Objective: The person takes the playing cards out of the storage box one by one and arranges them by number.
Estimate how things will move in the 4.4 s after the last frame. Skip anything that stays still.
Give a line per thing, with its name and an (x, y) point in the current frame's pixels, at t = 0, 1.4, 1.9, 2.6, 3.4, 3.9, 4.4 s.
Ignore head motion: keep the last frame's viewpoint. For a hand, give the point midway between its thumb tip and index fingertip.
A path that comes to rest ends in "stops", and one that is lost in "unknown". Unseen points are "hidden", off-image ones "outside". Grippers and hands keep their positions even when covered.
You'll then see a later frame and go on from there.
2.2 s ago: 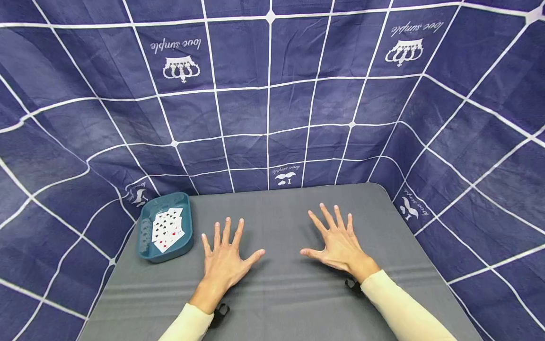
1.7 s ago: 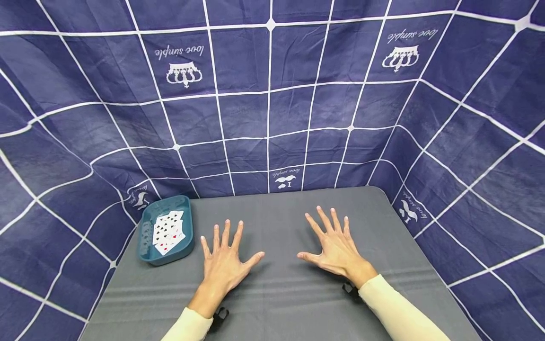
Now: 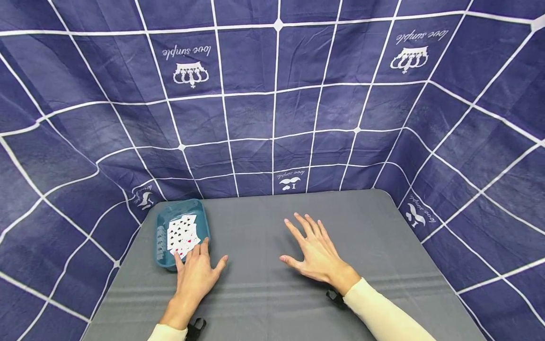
teal plastic storage box: (181, 234) (239, 242) (252, 243) (261, 244) (265, 246) stops
seven of spades card: (176, 235) (232, 240) (245, 240) (253, 242) stops
left hand: (211, 251) (265, 273) (280, 279) (287, 280) (249, 259) stops
right hand: (280, 240) (267, 242) (261, 236) (266, 230) (262, 229) (250, 237) (246, 246)

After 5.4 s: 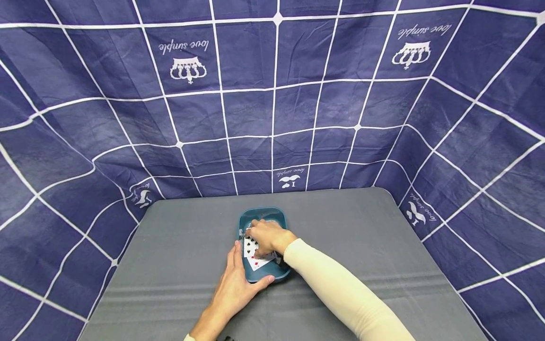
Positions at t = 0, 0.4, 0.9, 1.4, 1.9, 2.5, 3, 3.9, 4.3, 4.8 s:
seven of spades card: (252, 245) (252, 245) (252, 243) (253, 239) (262, 233) (279, 229) (293, 226) (303, 232) stops
right hand: (246, 251) (245, 251) (245, 248) (245, 242) (254, 236) (271, 232) (288, 232) (300, 239) stops

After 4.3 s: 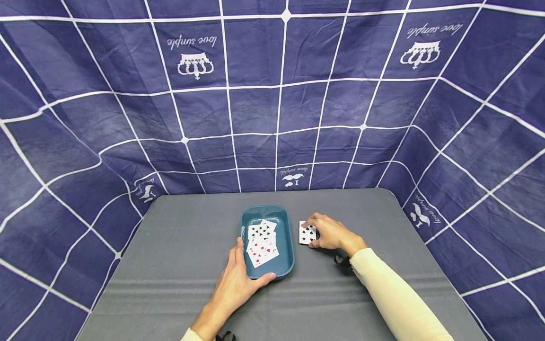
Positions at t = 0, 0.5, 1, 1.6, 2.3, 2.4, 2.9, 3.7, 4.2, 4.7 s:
right hand: (304, 239) (304, 240) (304, 240) (299, 230) (272, 220) (267, 220) (251, 231) (254, 239) stops

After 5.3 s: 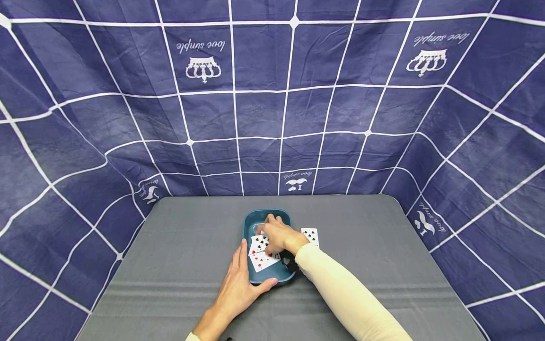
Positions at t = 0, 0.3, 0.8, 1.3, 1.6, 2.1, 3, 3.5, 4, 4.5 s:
eight of spades card: (262, 242) (262, 240) (263, 233) (268, 228) (275, 230) (287, 230) (304, 240) (312, 247) (317, 260) (316, 270)
right hand: (257, 248) (256, 243) (251, 235) (262, 232) (269, 233) (279, 233) (294, 245) (303, 253) (307, 266) (307, 277)

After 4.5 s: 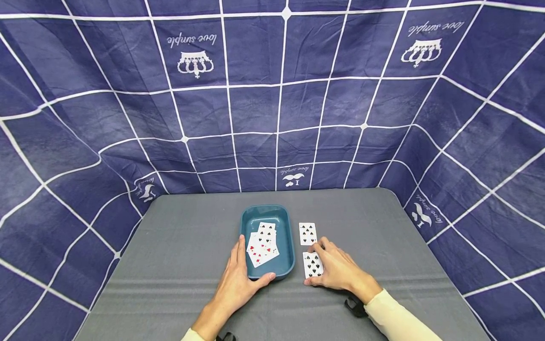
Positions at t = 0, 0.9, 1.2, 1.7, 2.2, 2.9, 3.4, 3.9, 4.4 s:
right hand: (304, 272) (304, 273) (303, 273) (303, 261) (292, 242) (269, 228) (256, 228) (255, 238) (255, 239)

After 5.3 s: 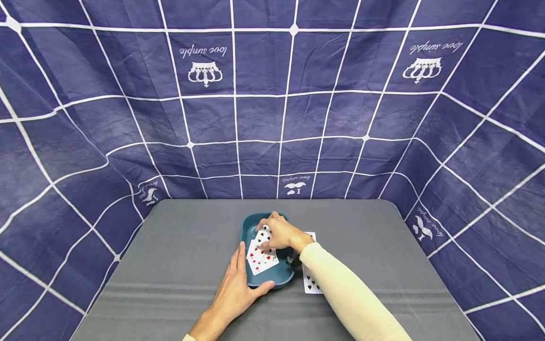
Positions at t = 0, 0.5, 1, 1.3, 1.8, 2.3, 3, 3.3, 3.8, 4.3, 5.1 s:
six of spades card: (264, 237) (266, 232) (267, 222) (273, 215) (287, 210) (297, 208) (304, 212) stops
right hand: (254, 242) (257, 236) (257, 223) (263, 217) (279, 211) (290, 209) (298, 214) (299, 219) (300, 222) (300, 223) (297, 211)

